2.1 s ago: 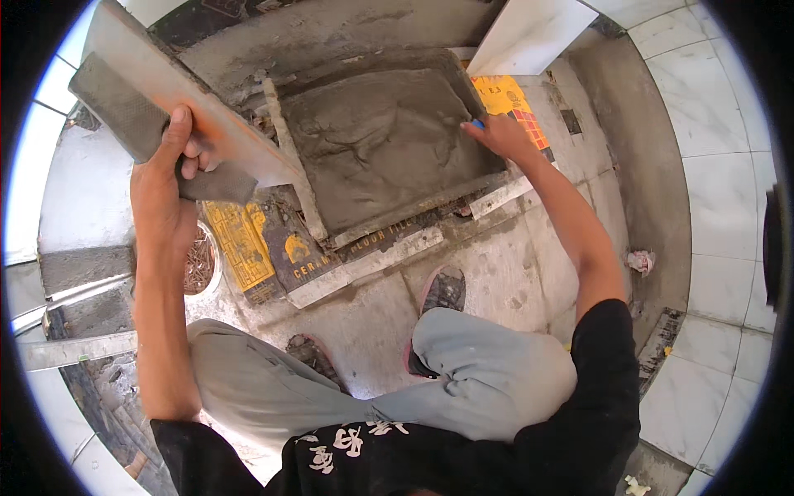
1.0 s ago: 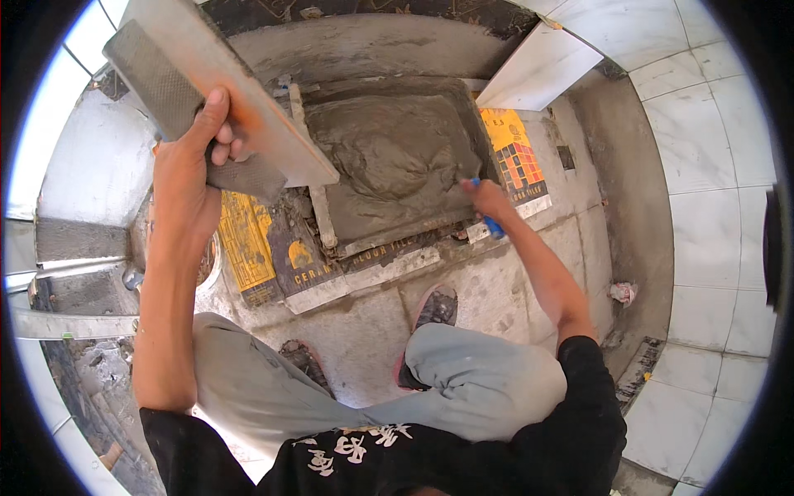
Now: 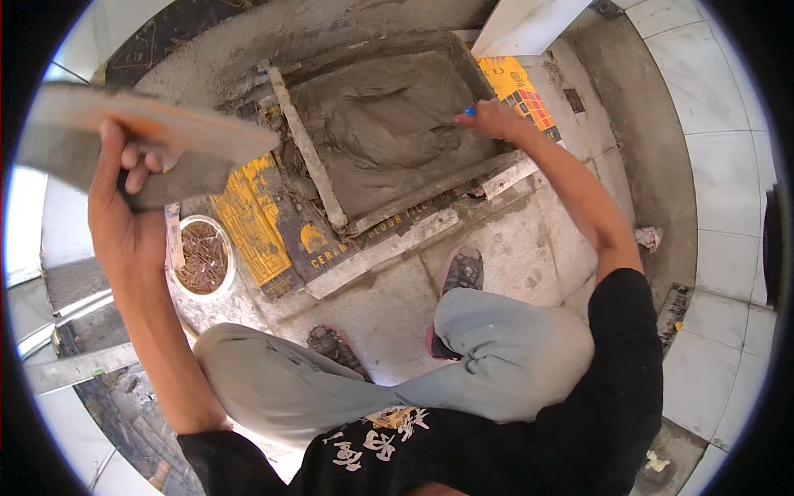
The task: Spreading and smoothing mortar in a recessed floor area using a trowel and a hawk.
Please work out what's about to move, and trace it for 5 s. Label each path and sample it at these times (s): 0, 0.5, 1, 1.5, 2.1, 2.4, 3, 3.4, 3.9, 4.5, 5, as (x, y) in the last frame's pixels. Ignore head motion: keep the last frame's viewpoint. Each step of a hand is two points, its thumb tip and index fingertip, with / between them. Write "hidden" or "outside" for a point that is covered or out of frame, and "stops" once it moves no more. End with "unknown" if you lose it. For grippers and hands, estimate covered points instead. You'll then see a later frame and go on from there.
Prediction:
gray plastering hawk with handle: (134, 139) (149, 142) (146, 134) (161, 124) (129, 140) (143, 126) (162, 122) (155, 125) (180, 103) (183, 117) (175, 125)
blue-handled trowel: (449, 119) (410, 116) (377, 124) (338, 172) (403, 144) (351, 103) (370, 151) (422, 141) (388, 150) (430, 137) (408, 111)
left hand: (113, 125)/(125, 123) (123, 126)/(135, 123) (123, 120)/(136, 118) (141, 111)/(159, 109) (108, 130)/(123, 127) (127, 116)/(142, 114) (144, 112)/(158, 111) (133, 112)/(148, 112) (167, 86)/(178, 91) (164, 96)/(173, 106) (157, 101)/(166, 111)
right hand: (451, 123)/(473, 121) (418, 122)/(438, 121) (387, 138)/(404, 139) (335, 188)/(360, 207) (423, 162)/(434, 157) (380, 117)/(380, 109) (399, 184)/(397, 180) (448, 149)/(456, 138) (411, 149)/(410, 132) (449, 140)/(459, 127) (431, 114)/(443, 101)

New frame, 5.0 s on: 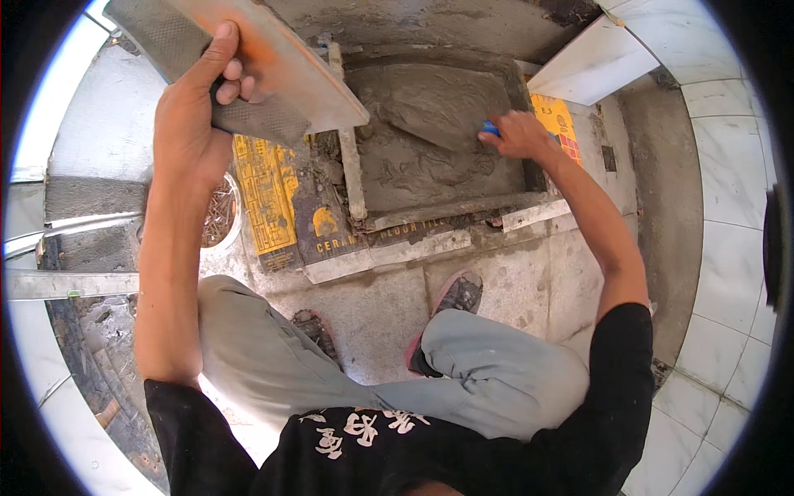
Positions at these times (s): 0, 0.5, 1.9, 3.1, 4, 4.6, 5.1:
gray plastering hawk with handle: (242, 64) (243, 59) (244, 58) (252, 42) (243, 64) (267, 45) (262, 48)
blue-handled trowel: (462, 126) (457, 106) (422, 129) (503, 155) (493, 142) (523, 164) (461, 148)
left hand: (232, 33)/(237, 47) (239, 29)/(243, 44) (232, 42)/(243, 53) (247, 36)/(256, 52) (265, 79)/(260, 73) (278, 51)/(280, 60) (261, 61)/(249, 68)
right hand: (483, 136)/(498, 127) (471, 118)/(489, 114) (430, 138)/(447, 167) (499, 172)/(511, 178) (504, 154)/(522, 158) (514, 178)/(524, 192) (462, 163)/(481, 185)

